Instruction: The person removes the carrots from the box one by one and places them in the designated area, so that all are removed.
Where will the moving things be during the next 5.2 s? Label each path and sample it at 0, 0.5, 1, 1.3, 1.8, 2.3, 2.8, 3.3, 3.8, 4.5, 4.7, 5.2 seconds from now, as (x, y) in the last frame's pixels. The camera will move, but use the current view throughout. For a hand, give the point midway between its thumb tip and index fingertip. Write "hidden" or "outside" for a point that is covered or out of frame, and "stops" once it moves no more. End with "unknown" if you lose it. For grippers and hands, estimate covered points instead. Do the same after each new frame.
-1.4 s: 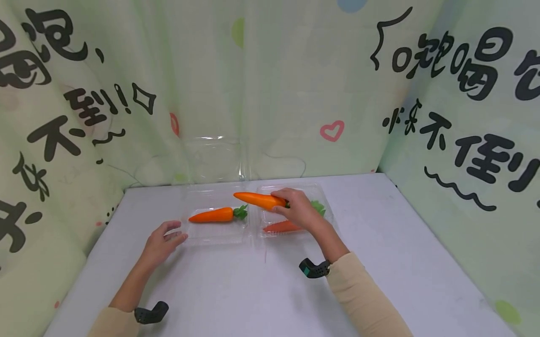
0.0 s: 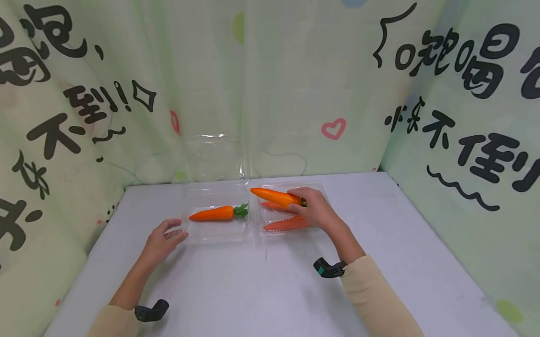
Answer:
orange toy carrot with green leaves: (279, 198) (284, 196) (289, 196) (293, 197) (298, 196) (306, 195) (311, 196) (316, 195) (321, 195) (327, 194) (329, 195) (335, 196)
right hand: (294, 200) (298, 198) (304, 198) (308, 199) (312, 197) (320, 196) (325, 197) (329, 197) (334, 196) (340, 196) (342, 196) (349, 198)

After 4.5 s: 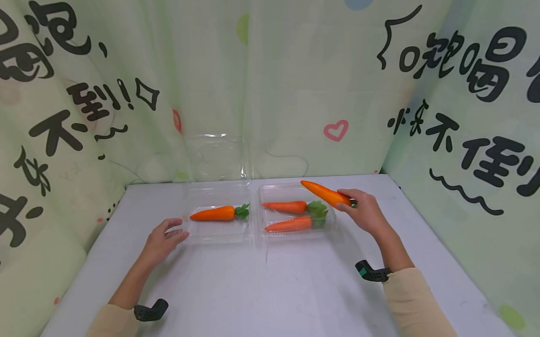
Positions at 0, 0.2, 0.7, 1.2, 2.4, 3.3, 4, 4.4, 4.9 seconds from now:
orange toy carrot with green leaves: (329, 196) (331, 196) (337, 197) (338, 197) (347, 199) (351, 205) (351, 215) (351, 220) (351, 224)
right hand: (342, 198) (344, 198) (351, 200) (352, 200) (360, 201) (364, 207) (361, 214) (359, 218) (359, 221)

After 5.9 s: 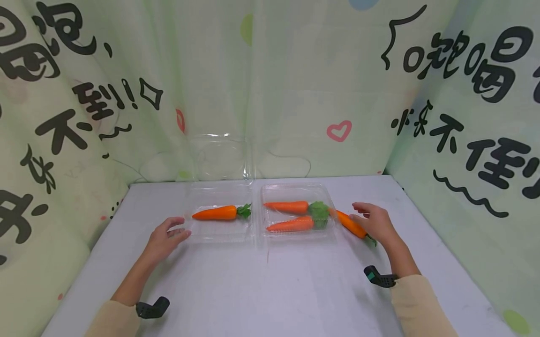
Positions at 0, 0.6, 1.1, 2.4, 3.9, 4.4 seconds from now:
right hand: (356, 210) (348, 203) (340, 200) (321, 197) (303, 196) (300, 197)

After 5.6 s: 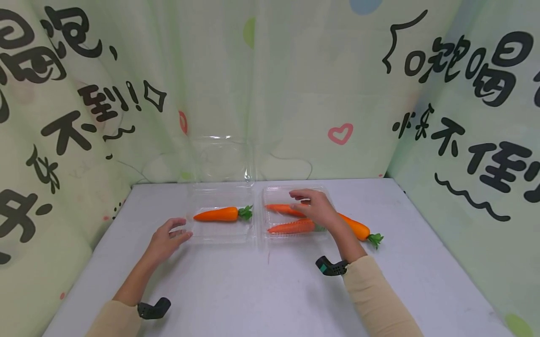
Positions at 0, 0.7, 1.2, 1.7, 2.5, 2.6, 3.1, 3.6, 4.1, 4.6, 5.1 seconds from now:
right hand: (296, 200) (297, 200) (291, 199) (286, 200) (274, 201) (273, 201) (266, 203) (264, 203) (261, 204) (260, 204) (255, 205)

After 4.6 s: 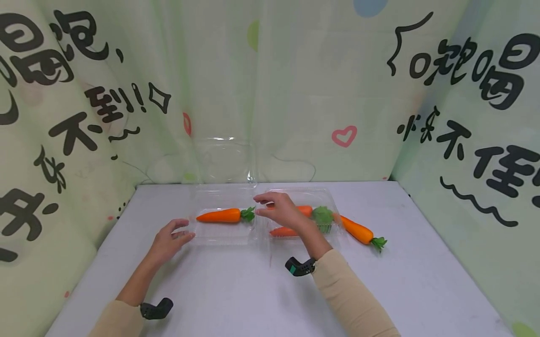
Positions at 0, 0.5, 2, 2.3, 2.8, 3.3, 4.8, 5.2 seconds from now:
right hand: (262, 205) (258, 207) (247, 210) (247, 210) (245, 209) (247, 210) (238, 212) (238, 209)

